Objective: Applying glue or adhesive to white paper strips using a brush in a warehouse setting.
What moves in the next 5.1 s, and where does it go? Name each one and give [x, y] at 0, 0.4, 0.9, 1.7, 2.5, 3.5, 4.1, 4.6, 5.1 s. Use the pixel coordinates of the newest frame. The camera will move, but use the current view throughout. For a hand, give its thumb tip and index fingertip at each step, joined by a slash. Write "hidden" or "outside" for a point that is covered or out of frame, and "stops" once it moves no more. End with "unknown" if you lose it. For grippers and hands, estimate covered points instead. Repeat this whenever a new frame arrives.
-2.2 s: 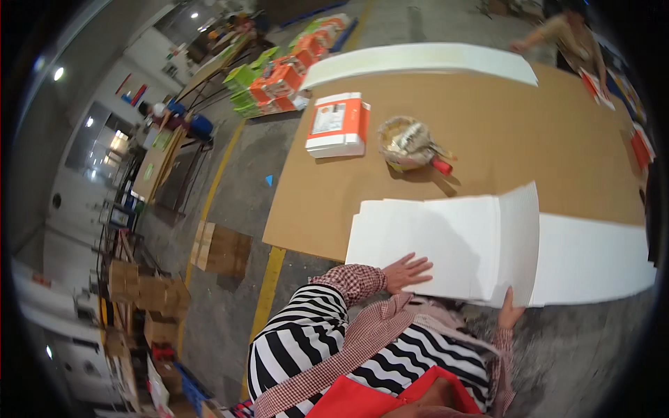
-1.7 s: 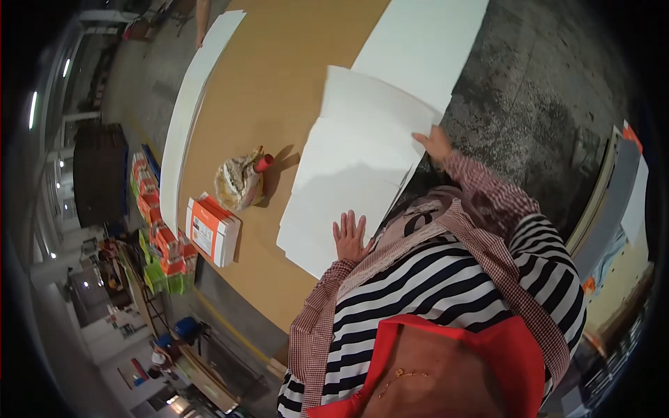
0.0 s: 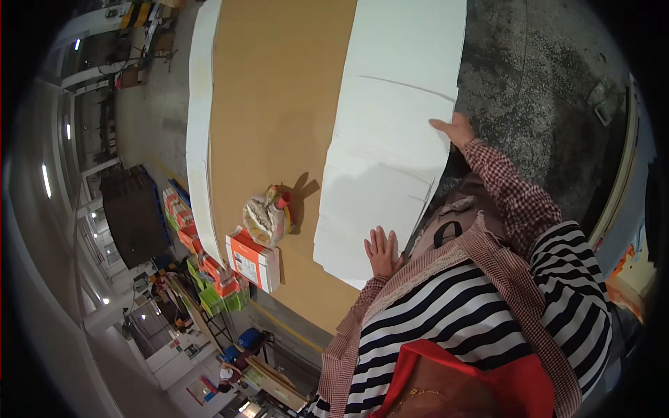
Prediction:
stack of white paper sheets: [382, 176] [382, 173] [383, 173] [387, 158] [379, 158] [375, 172] [379, 171] [379, 171] [372, 165]
right hand: [432, 124]/[433, 118] [435, 116]/[434, 112] [433, 123]/[438, 121] [443, 135]/[420, 138] [492, 111]/[489, 114] [437, 105]/[449, 101] [439, 103]/[446, 98] [445, 97]/[446, 85] [432, 87]/[443, 85]

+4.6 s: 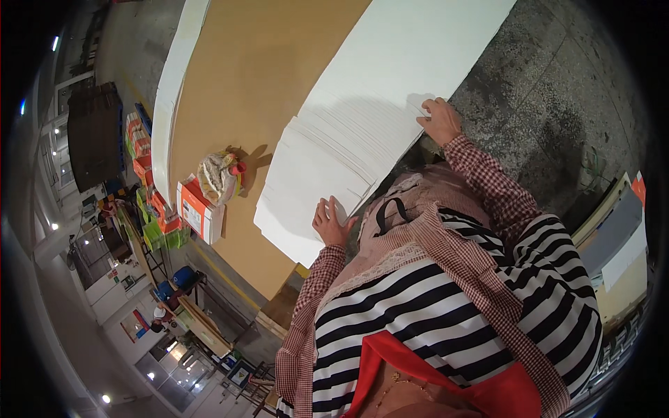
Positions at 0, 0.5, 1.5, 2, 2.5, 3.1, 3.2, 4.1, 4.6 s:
stack of white paper sheets: [332, 165] [328, 157] [332, 158] [330, 161] [307, 182] [308, 198] [307, 199] [306, 204] [310, 198]
right hand: [421, 120]/[427, 108] [412, 105]/[424, 106] [420, 108]/[426, 102] [412, 102]/[420, 105] [332, 107]/[332, 92] [279, 185]/[274, 170] [277, 187]/[272, 172] [274, 177]/[277, 157] [270, 172]/[278, 157]

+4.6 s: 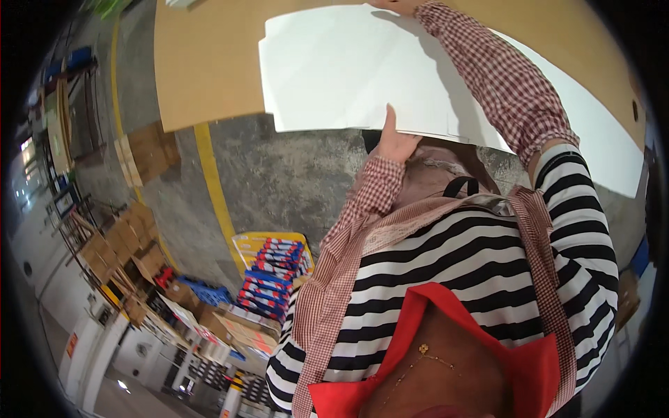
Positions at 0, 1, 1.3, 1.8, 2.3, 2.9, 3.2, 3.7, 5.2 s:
stack of white paper sheets: [376, 71] [413, 84] [455, 81] [462, 90] [464, 89] [462, 85] [453, 83] [433, 73] [429, 77]
left hand: [387, 104]/[410, 102] [425, 124]/[441, 134] [433, 103]/[425, 93] [491, 31]/[487, 20] [497, 32]/[492, 25] [433, 77]/[442, 47] [401, 144]/[411, 95] stops
right hand: [374, 7]/[390, 7] [445, 40]/[452, 14] [535, 107]/[546, 96] [499, 156]/[483, 138] [503, 149]/[491, 124] [500, 178]/[495, 173] [527, 157]/[530, 152] [507, 131]/[505, 131] [498, 128]/[496, 115]

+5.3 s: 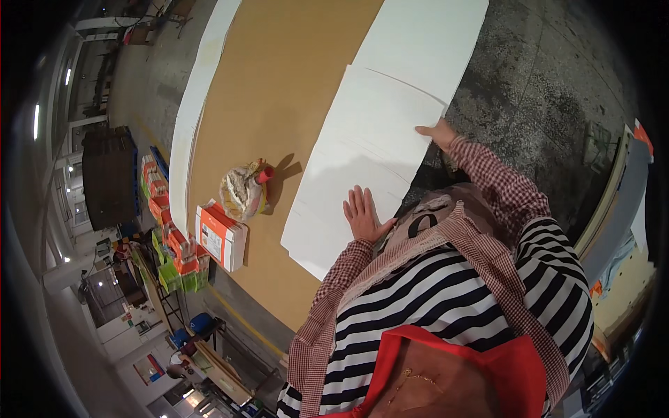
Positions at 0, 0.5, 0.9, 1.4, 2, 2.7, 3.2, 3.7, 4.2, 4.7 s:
stack of white paper sheets: [361, 167] [353, 172] [349, 187] [361, 171] [364, 167] [361, 167] [360, 172] [356, 171] [358, 177] [360, 171]
right hand: [413, 129]/[411, 118] [407, 134]/[406, 128] [396, 150]/[397, 136] [435, 97]/[429, 97] [423, 105]/[431, 109] [420, 107]/[428, 107] [421, 102]/[433, 106] [433, 111]/[437, 106] [417, 103]/[429, 108] [430, 97]/[436, 99]

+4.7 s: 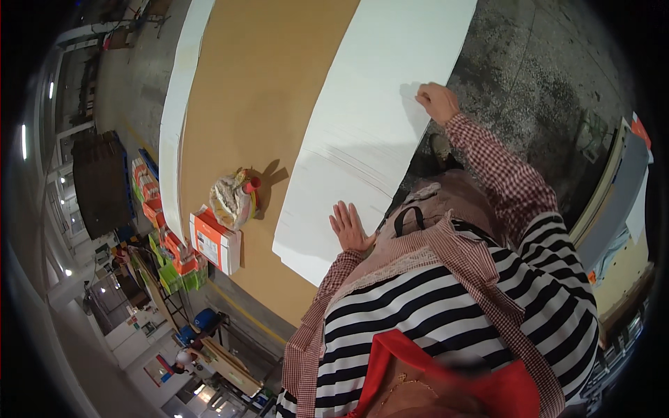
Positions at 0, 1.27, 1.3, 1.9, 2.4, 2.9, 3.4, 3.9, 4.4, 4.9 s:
stack of white paper sheets: [347, 172] [344, 186] [343, 186] [345, 187] [344, 181] [341, 183] stops
right hand: [417, 97]/[424, 99] [411, 106]/[421, 105] [411, 106]/[421, 105] [411, 103]/[420, 105] [405, 111]/[415, 113] [412, 120]/[419, 118] [403, 117]/[418, 120] [414, 121]/[418, 119] [404, 122]/[413, 122] [406, 123]/[412, 122]

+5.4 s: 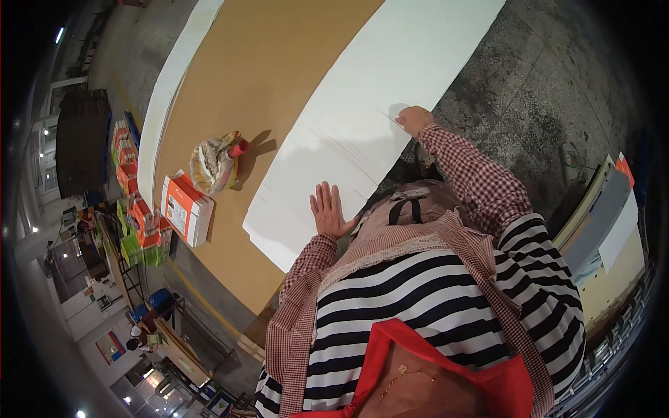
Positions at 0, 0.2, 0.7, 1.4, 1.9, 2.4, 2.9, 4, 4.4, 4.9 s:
stack of white paper sheets: [328, 163] [326, 165] [325, 164] [326, 168] [324, 169] [319, 172] [322, 170] [317, 174] [307, 178] [305, 178]
right hand: [397, 119]/[406, 121] [400, 121]/[406, 122] [398, 131]/[403, 126] [390, 129]/[400, 134] [393, 131]/[404, 130] [389, 121]/[404, 128] [389, 135]/[393, 140] [384, 148]/[385, 144] [378, 153]/[379, 144] [376, 166]/[379, 156]

